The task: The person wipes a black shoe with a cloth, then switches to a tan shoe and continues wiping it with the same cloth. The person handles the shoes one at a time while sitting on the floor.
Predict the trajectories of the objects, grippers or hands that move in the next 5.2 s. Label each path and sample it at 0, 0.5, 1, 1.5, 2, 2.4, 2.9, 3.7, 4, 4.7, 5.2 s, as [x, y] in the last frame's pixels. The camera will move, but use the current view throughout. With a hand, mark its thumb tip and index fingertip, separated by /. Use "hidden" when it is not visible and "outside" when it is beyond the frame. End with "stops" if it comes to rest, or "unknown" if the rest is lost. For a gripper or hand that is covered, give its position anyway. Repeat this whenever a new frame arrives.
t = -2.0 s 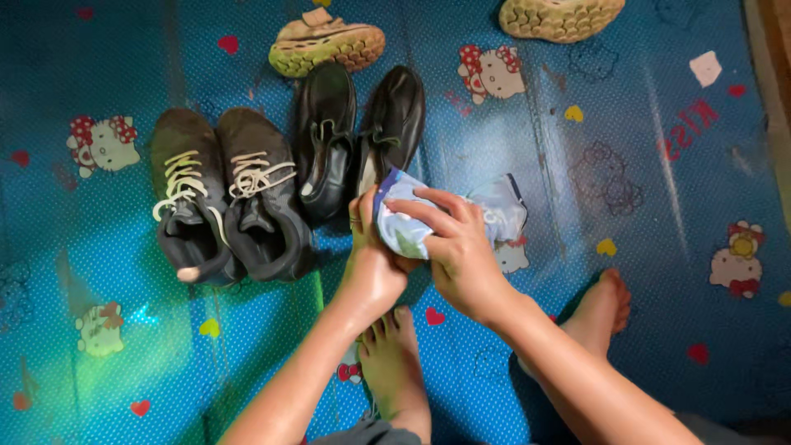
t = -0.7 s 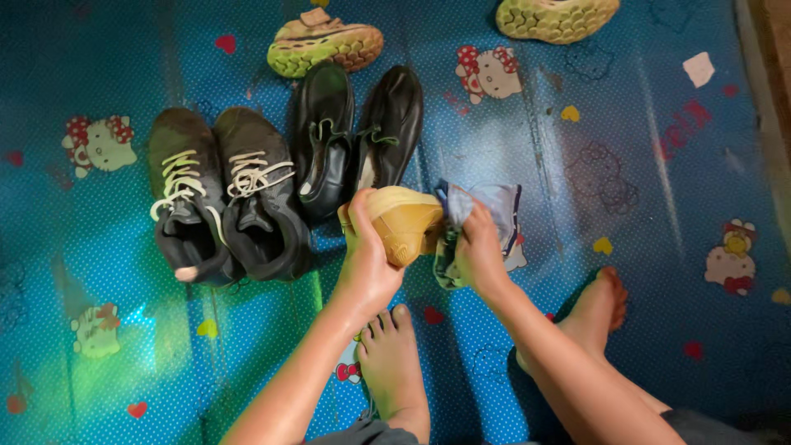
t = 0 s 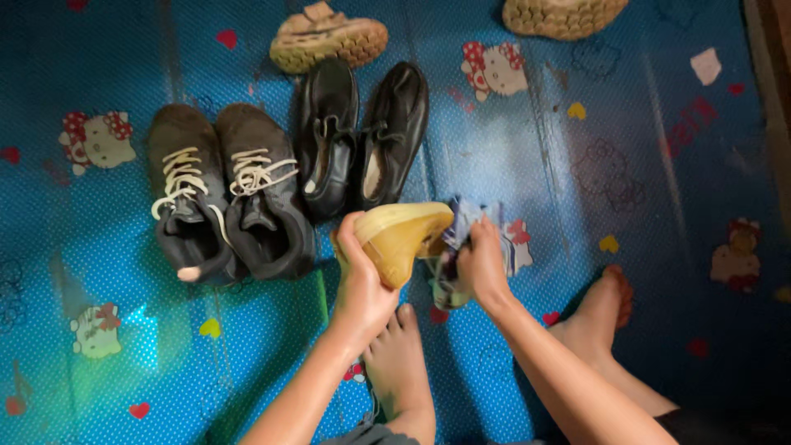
tan shoe: [400, 236] [405, 246] [406, 245] [408, 241] [406, 273] [406, 278] [431, 245] [420, 256] [438, 223] [417, 264] [415, 273]
blue patterned cloth: [470, 242] [477, 241] [467, 237] [459, 245] [433, 231] [432, 226] [493, 204] [466, 234] [405, 277] [453, 246] [444, 234]
left hand: [404, 271]/[361, 216] [405, 273]/[375, 209] [392, 273]/[391, 203] [422, 256]/[392, 210] [429, 270]/[404, 222] [421, 267]/[405, 229] [438, 283]/[414, 207] [417, 313]/[404, 234] [415, 299]/[399, 246] [404, 315]/[419, 250] [395, 291]/[420, 266]
right hand: [466, 250]/[454, 220] [470, 242]/[453, 215] [458, 244]/[445, 215] [461, 258]/[446, 230] [424, 263]/[397, 242] [406, 264]/[387, 243] [517, 205]/[499, 171] [459, 224]/[461, 217] [432, 280]/[422, 260] [453, 208]/[456, 206] [446, 208]/[460, 203]

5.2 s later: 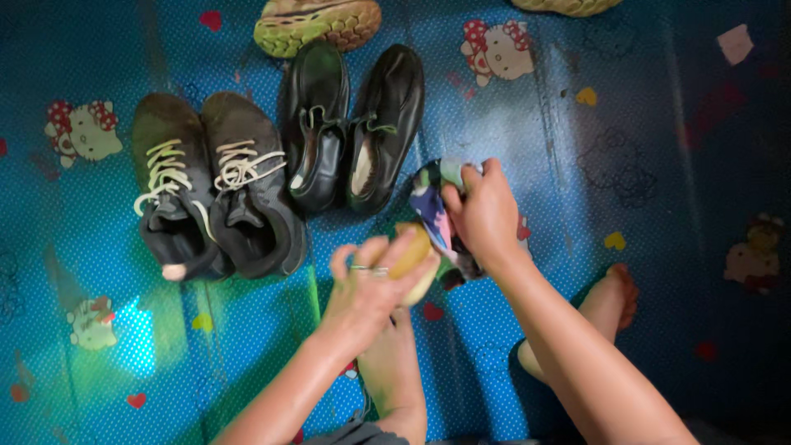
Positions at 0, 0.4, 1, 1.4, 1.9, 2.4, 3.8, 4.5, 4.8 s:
tan shoe: [410, 260] [425, 254] [405, 281] [412, 280] [401, 264] [433, 215] [408, 220] [407, 227] [423, 213]
blue patterned cloth: [442, 218] [457, 208] [431, 221] [420, 230] [430, 216] [424, 250] [449, 170] [443, 179] [477, 165]
left hand: [390, 278]/[415, 253] [442, 324]/[404, 229] [412, 280]/[401, 243] [429, 297]/[399, 242] [413, 294]/[385, 237] [407, 295]/[392, 268] [431, 238]/[391, 207] [432, 249]/[389, 203] [432, 252]/[391, 203]
right hand: [445, 191]/[460, 184] [449, 214]/[463, 208] [422, 217]/[438, 201] [422, 242]/[433, 230] [427, 208]/[442, 182] [390, 282]/[389, 265] [439, 182]/[448, 163] [431, 186]/[441, 169] [476, 145]/[485, 134]

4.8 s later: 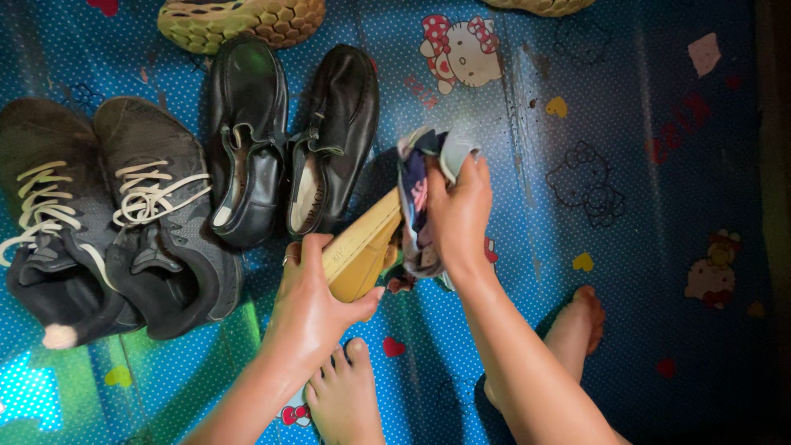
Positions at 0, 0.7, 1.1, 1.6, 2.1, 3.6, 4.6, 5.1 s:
tan shoe: [367, 250] [374, 256] [362, 276] [360, 245] [357, 241] [327, 252] [343, 245] [375, 244]
blue patterned cloth: [428, 193] [432, 202] [396, 228] [416, 194] [416, 207] [380, 209] [401, 213] [430, 235]
left hand: [377, 295]/[330, 238] [380, 307]/[340, 251] [375, 312]/[349, 243] [383, 282]/[323, 219] [376, 290]/[324, 219] [372, 276]/[322, 224] [363, 288]/[317, 198] [343, 292]/[337, 223]
right hand: [426, 171]/[437, 159] [429, 185]/[446, 162] [380, 240]/[391, 199] [408, 190]/[422, 165] [410, 202]/[415, 187] [360, 223]/[376, 171] [385, 219]/[407, 203] [432, 199]/[432, 178]

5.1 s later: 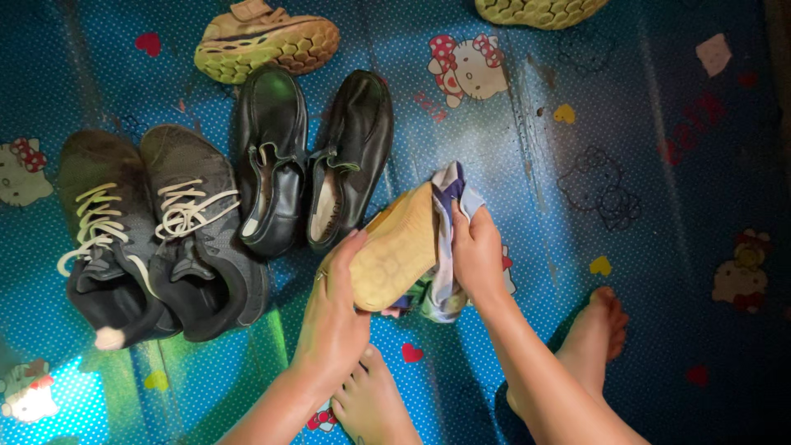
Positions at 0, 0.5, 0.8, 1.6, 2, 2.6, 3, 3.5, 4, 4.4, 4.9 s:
tan shoe: [393, 251] [380, 257] [388, 246] [419, 218] [387, 294] [383, 302] [387, 297] [388, 241] [394, 265] [442, 214] [454, 220]
blue patterned cloth: [447, 242] [419, 242] [411, 226] [394, 259] [416, 234] [406, 237] [406, 227] [442, 238] [439, 236] [411, 248] [432, 250]
left hand: [366, 296]/[358, 232] [362, 292]/[368, 244] [391, 308]/[383, 238] [384, 314]/[363, 247] [395, 326]/[381, 260] [395, 321]/[380, 258] [384, 327]/[392, 264] [398, 286]/[337, 210] [406, 310]/[373, 233] [407, 294]/[359, 214] [408, 314]/[394, 221]
right hand: [448, 208]/[447, 189] [411, 243]/[431, 205] [404, 251]/[413, 218] [361, 290]/[378, 237] [407, 221]/[413, 180] [402, 234]/[414, 193] [410, 236]/[409, 207] [449, 188]/[440, 186] [447, 227]/[439, 201] [407, 264]/[405, 239] [424, 259]/[426, 234]

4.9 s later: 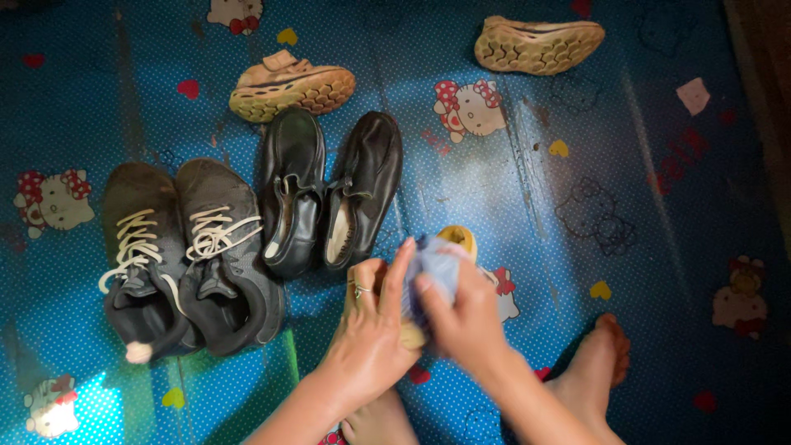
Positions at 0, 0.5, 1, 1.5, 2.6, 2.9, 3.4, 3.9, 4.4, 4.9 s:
tan shoe: [455, 242] [418, 283] [408, 284] [411, 308] [409, 277] [403, 303] [398, 295] [398, 282] [388, 299] [392, 293]
blue patterned cloth: [435, 272] [462, 264] [452, 261] [439, 275] [486, 272] [433, 270] [437, 275] [455, 274] [419, 277] [428, 278]
left hand: [413, 334]/[398, 243] [411, 331]/[408, 251] [411, 330]/[395, 251] [400, 335]/[418, 283] [392, 329]/[373, 259] [379, 339]/[385, 276] [380, 336]/[374, 273] [360, 316]/[382, 262] [361, 312]/[380, 267] [361, 310]/[382, 259]
right hand: [427, 280]/[430, 256] [468, 223]/[458, 230] [455, 233]/[451, 221] [429, 273]/[431, 261] [504, 228]/[496, 235] [432, 278]/[423, 251] [443, 292]/[426, 268] [464, 251]/[452, 233] [429, 280]/[410, 269] [432, 270]/[416, 263]

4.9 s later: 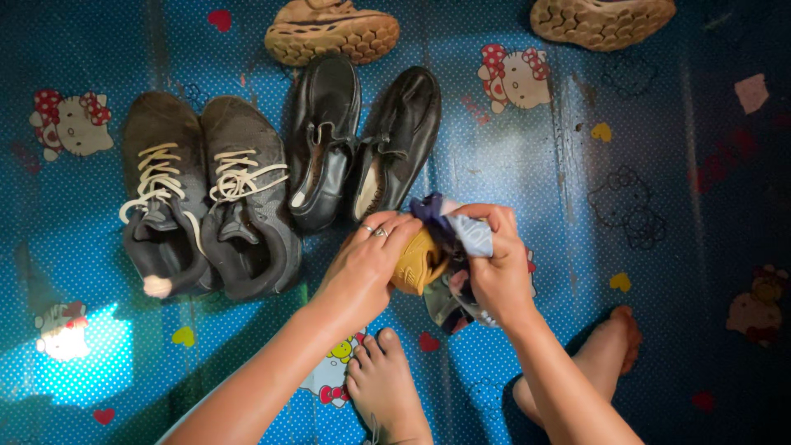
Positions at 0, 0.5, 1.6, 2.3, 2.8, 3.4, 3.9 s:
tan shoe: [418, 258] [413, 261] [411, 250] [415, 254] [399, 256] [404, 253] [437, 236]
blue patterned cloth: [457, 247] [448, 243] [448, 245] [476, 258] [454, 251] [446, 247] [443, 276]
left hand: [384, 272]/[412, 222] [384, 272]/[407, 224] [392, 281]/[401, 224] [384, 272]/[371, 251] [375, 280]/[376, 270] [391, 254]/[380, 241] [374, 232]/[400, 227]
right hand: [462, 240]/[447, 230] [459, 243]/[442, 230] [447, 282]/[446, 270] [486, 260]/[487, 236] [457, 257]/[455, 222] [456, 254]/[454, 228] [418, 296]/[412, 278]

